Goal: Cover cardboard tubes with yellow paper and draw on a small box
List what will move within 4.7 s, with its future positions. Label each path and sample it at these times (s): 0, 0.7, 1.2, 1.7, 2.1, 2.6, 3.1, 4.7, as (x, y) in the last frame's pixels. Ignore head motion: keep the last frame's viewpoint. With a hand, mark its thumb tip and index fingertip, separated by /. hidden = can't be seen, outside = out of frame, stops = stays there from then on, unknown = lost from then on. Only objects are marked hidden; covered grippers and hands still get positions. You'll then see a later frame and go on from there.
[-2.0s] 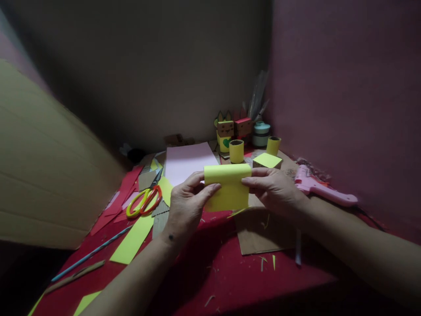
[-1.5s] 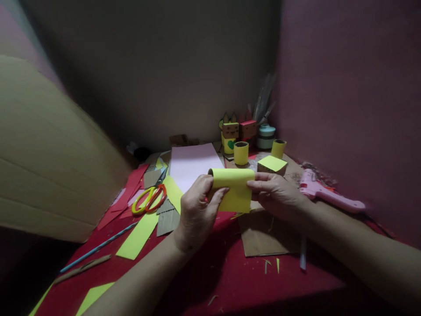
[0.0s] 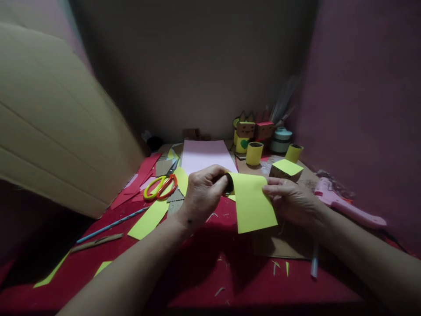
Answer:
cardboard tube wrapped in yellow paper: (249, 188) (253, 193) (242, 184) (250, 191) (248, 190) (253, 191) (256, 192) (253, 197)
left hand: (227, 178)/(236, 180) (240, 193)/(252, 191) (231, 180)/(237, 171) (235, 186)/(244, 176) (232, 185)/(239, 174) (237, 187)/(242, 174) (234, 184)/(242, 160) (214, 153)/(221, 151)
right hand: (261, 190)/(251, 182) (261, 191)/(257, 183) (269, 179)/(265, 171) (270, 186)/(260, 175) (267, 187)/(261, 173) (268, 183)/(261, 178) (273, 187)/(263, 176) (263, 193)/(253, 184)

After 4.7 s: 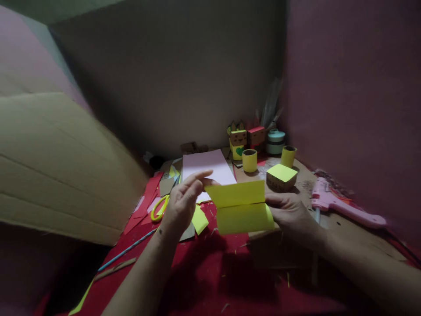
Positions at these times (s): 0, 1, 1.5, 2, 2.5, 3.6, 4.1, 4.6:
cardboard tube wrapped in yellow paper: (243, 217) (248, 218) (249, 215) (249, 224) (249, 228) (250, 235) (249, 235) (249, 241)
scissors with yellow and orange handles: (166, 201) (165, 200) (160, 225) (181, 249) (188, 247) (197, 247) (201, 244) (205, 249)
left hand: (202, 180)/(211, 174) (166, 206)/(162, 204) (164, 253)/(165, 232) (170, 271)/(180, 248) (173, 265)/(186, 244) (181, 270)/(191, 254) (171, 282)/(192, 258) (191, 280)/(202, 253)
right hand: (253, 211)/(243, 203) (253, 211)/(245, 200) (254, 209)/(247, 196) (254, 220)/(243, 207) (254, 221)/(243, 210) (255, 224)/(243, 214) (254, 225)/(242, 215) (253, 227)/(245, 221)

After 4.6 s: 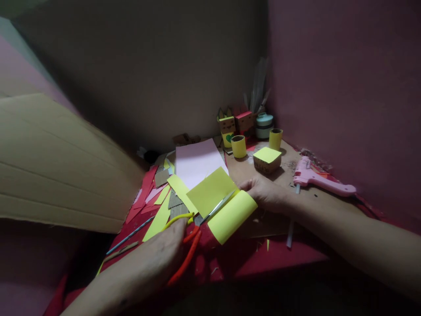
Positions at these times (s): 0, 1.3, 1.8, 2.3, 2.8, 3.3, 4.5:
cardboard tube wrapped in yellow paper: (232, 217) (232, 217) (232, 220) (240, 230) (285, 259) (245, 228) (228, 201)
scissors with yellow and orange handles: (195, 227) (201, 226) (202, 223) (201, 200) (231, 219) (176, 189) (163, 195)
left hand: (183, 252)/(193, 232) (194, 241)/(195, 241) (201, 237)/(196, 240) (206, 221)/(203, 217) (238, 245)/(229, 226) (186, 204)/(180, 196) (204, 198)/(201, 195)
right hand: (235, 205)/(229, 201) (235, 207)/(229, 204) (236, 209)/(233, 210) (244, 216)/(238, 215) (258, 230)/(261, 244) (242, 212)/(236, 209) (237, 191)/(232, 187)

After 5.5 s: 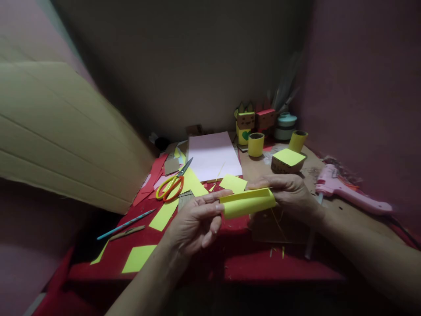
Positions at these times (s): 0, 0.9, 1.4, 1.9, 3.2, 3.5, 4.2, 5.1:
cardboard tube wrapped in yellow paper: (248, 204) (248, 206) (250, 203) (251, 186) (241, 197) (242, 200) stops
pink hot glue gun: (339, 188) (339, 188) (339, 188) (332, 181) hidden (276, 210) stops
left hand: (223, 206)/(232, 193) (223, 204)/(229, 199) (225, 197)/(232, 199) (226, 180)/(235, 184) (224, 190)/(233, 189) (226, 191)/(233, 193) (227, 193)/(234, 196) (227, 192)/(235, 196)
right hand: (257, 191)/(251, 188) (256, 197)/(252, 187) (257, 193)/(251, 181) (329, 188)/(324, 175) unknown

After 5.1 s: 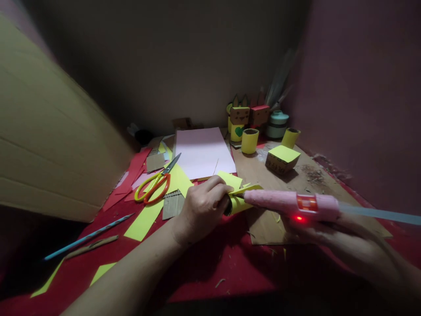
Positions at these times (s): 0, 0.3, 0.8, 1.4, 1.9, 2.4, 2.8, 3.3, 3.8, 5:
pink hot glue gun: (297, 207) (297, 206) (303, 206) (306, 208) (314, 207) (315, 206) (316, 205) (321, 204) (325, 203) (327, 202)

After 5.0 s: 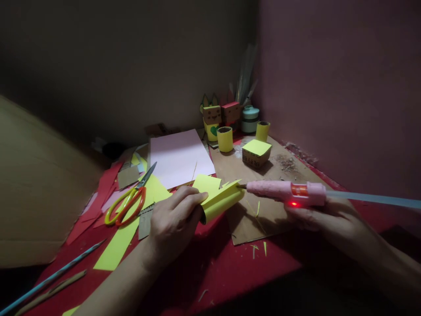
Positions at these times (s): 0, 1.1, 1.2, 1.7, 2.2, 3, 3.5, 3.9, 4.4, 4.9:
pink hot glue gun: (291, 192) (289, 195) (288, 195) (295, 194) (289, 198) (293, 194) (303, 193) (321, 182) (302, 166) (305, 156)
right hand: (288, 208)/(267, 188) (286, 213)/(264, 190) (286, 215)/(262, 191) (290, 210)/(270, 187) (289, 220)/(266, 192) (287, 211)/(267, 191) (295, 209)/(273, 184) (312, 192)/(289, 170) (304, 172)/(301, 157) (270, 180)/(255, 168)

